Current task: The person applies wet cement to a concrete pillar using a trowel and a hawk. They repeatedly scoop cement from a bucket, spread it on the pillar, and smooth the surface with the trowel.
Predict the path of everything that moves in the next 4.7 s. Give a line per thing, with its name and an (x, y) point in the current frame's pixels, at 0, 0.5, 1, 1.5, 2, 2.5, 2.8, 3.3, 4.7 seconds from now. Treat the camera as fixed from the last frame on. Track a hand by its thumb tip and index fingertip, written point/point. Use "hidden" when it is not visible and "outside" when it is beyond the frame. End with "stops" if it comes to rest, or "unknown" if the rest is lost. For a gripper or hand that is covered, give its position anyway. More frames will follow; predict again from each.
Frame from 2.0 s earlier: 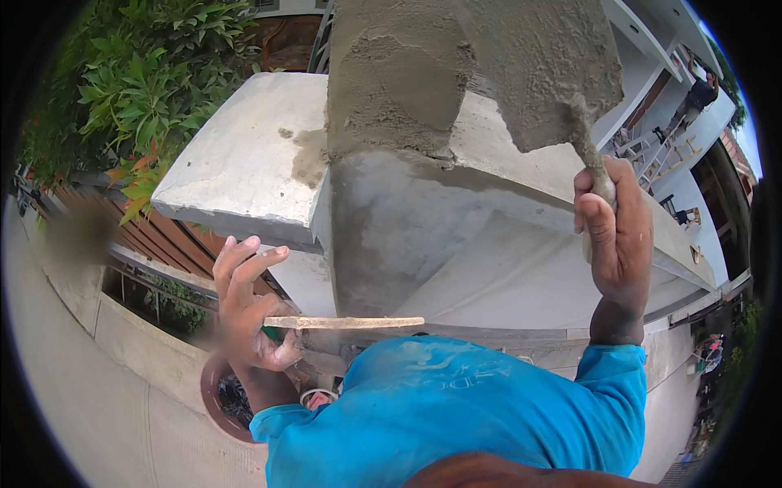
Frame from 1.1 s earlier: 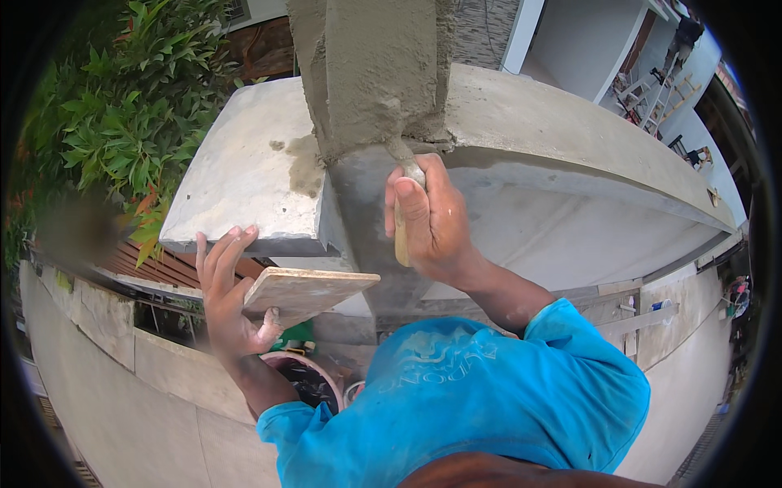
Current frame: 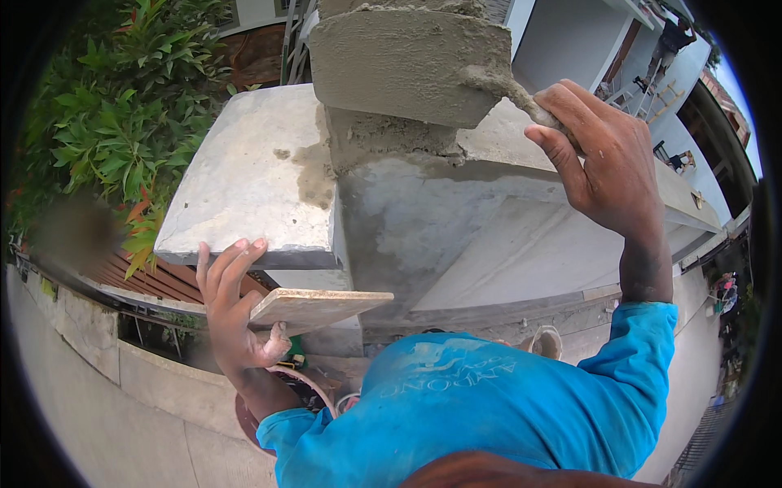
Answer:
steel trowel with wooden handle: (434, 73) (426, 118) (447, 64) (528, 66) outside outside outside outside outside
left hand: (286, 321)/(256, 311) (283, 320)/(253, 312) (289, 315)/(257, 309) (289, 322)/(268, 308) (292, 319)/(263, 308) (295, 317)/(263, 314) (293, 317)/(261, 314) (294, 321)/(263, 315) (298, 320)/(269, 281)
right hand: (531, 132)/(545, 109) (512, 161)/(523, 145) (515, 146)/(527, 142) (628, 165)/(616, 145) outside outside outside outside outside

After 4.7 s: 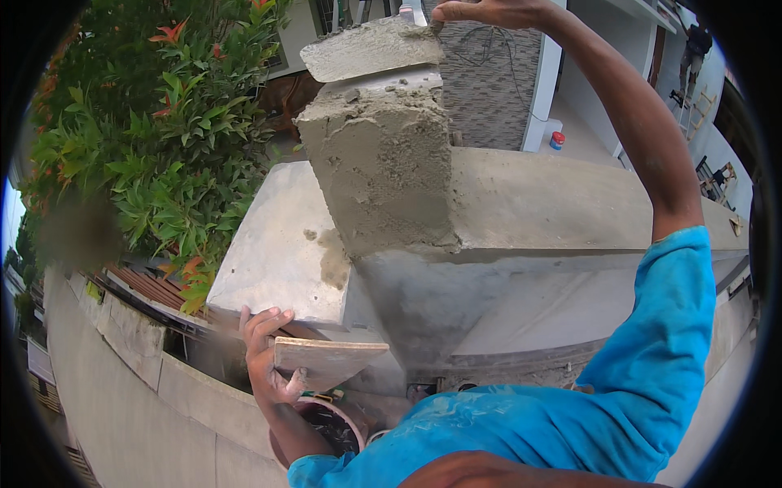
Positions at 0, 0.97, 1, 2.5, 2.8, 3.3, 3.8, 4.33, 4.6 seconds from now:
steel trowel with wooden handle: (389, 45) (397, 63) (400, 64) (413, 50) (429, 54) (433, 51) (455, 48) (457, 58) (461, 56)
square wooden hawk board: (326, 361) (334, 413) (334, 414) (348, 405) stops
left hand: (314, 369)/(297, 334) (328, 424)/(300, 388) (327, 425)/(299, 389) (336, 412)/(322, 388) stops
right hand: (443, 15)/(443, 15) (446, 22)/(449, 29) (449, 23)/(452, 30) (479, 16)/(480, 19) (487, 19)/(487, 23) (493, 12)/(506, 20) (520, 18)/(522, 21) (518, 30)/(519, 33) (521, 29)/(519, 29)

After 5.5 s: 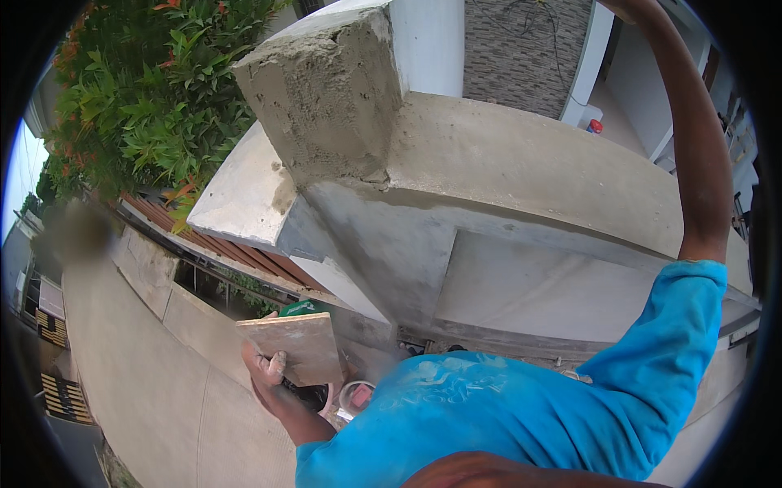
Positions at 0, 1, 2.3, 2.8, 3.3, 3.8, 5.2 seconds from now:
steel trowel with wooden handle: hidden (375, 32) (371, 77) (378, 82) (368, 68) (364, 84) (377, 116)
square wooden hawk board: (295, 349) (304, 370) (300, 373) (299, 374) (299, 374) (297, 376) (304, 364)
left hand: (281, 354)/(268, 318) (292, 374)/(273, 349) (286, 379)/(269, 352) (287, 381)/(266, 352) (283, 381)/(267, 357) (287, 378)/(265, 348) (294, 359)/(283, 336)
right hand: outside outside (434, 6)/outside (443, 23)/(423, 10) (435, 22)/(421, 9) (432, 40)/(417, 26) (442, 66)/(423, 49)

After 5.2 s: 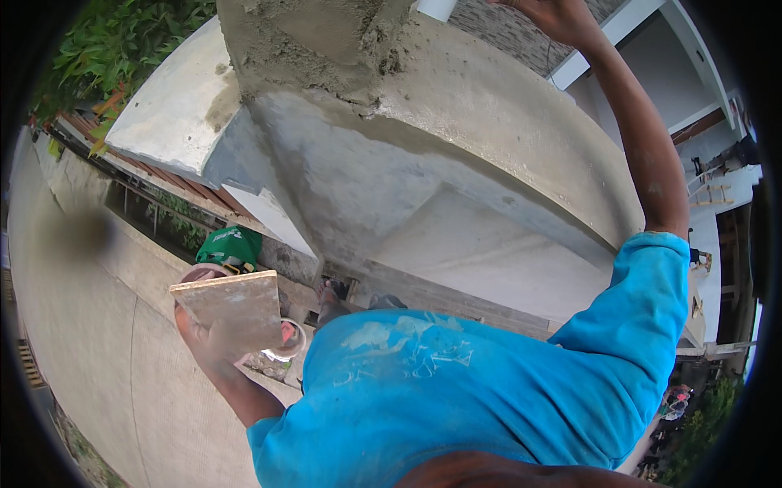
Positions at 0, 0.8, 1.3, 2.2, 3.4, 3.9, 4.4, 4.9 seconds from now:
steel trowel with wooden handle: (387, 24) (384, 26) (396, 30) (388, 31) (409, 30) (492, 24) (495, 147) (460, 94)
square wooden hawk board: (233, 312) (234, 310) (232, 314) (236, 313) (238, 292) (238, 291) (244, 289) (239, 296)
left hand: (222, 308)/(210, 275) (222, 313)/(209, 279) (221, 322)/(208, 275) (226, 316)/(211, 279) (225, 292)/(211, 253) (225, 294)/(212, 253) (231, 293)/(220, 256) (224, 286)/(216, 262)
right hand: (493, 0)/outside (483, 11)/outside (488, 12)/outside (487, 12)/outside outside (556, 37)/(550, 21) (566, 106)/(555, 88) (509, 56)/(503, 50)

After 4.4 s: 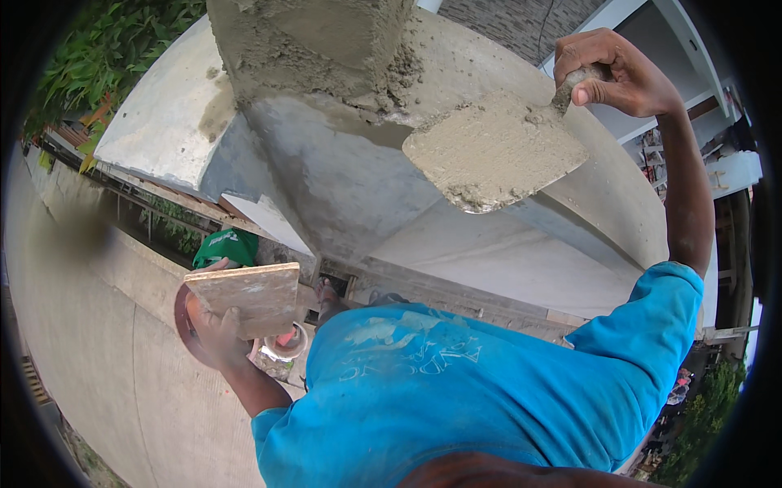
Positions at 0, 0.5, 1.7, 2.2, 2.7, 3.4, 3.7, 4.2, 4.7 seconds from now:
steel trowel with wooden handle: (503, 149) (465, 94) (621, 161) (525, 373) (467, 367) (461, 367) (460, 388) (474, 366) (470, 375)
square wooden hawk board: (248, 300) (243, 306) (345, 275) (406, 314) (451, 309) (475, 355) (473, 343) (472, 319) (477, 330)
left hand: (236, 306)/(221, 266) (227, 297)/(217, 272) (312, 280)/(324, 258) (388, 294)/(402, 294) (445, 304)/(440, 305) (461, 346)/(472, 347) (461, 337)/(462, 337) (465, 313)/(465, 313) (470, 324)/(479, 323)
right hand: (577, 109)/(563, 88) (516, 55)/(508, 48) (684, 162)/(692, 143) (535, 402)/(539, 404) (457, 368)/(451, 368) (434, 356)/(443, 365) (431, 380)/(439, 387) (447, 368)/(455, 372) (450, 382)/(457, 383)

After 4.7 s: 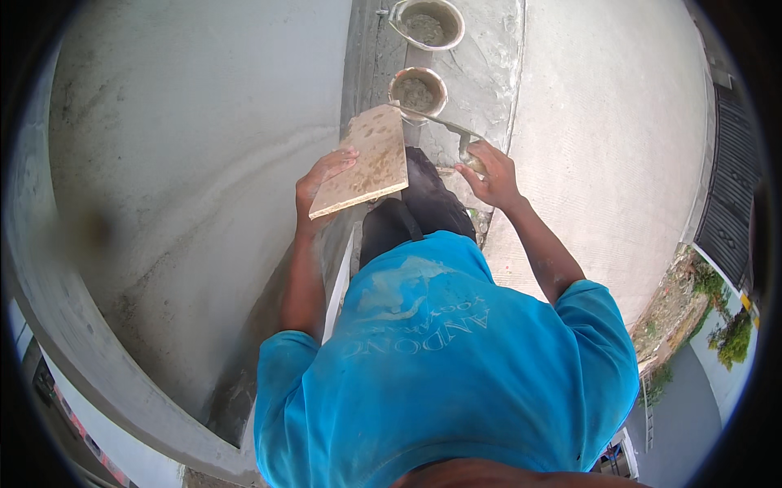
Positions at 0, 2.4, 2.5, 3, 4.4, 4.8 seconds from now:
steel trowel with wooden handle: (450, 127) outside outside outside outside outside
square wooden hawk board: (364, 162) (341, 467) stops
left hand: (354, 183)/(352, 161) (340, 482)/(332, 471) stops
right hand: (458, 166)/(461, 149) outside outside outside outside outside

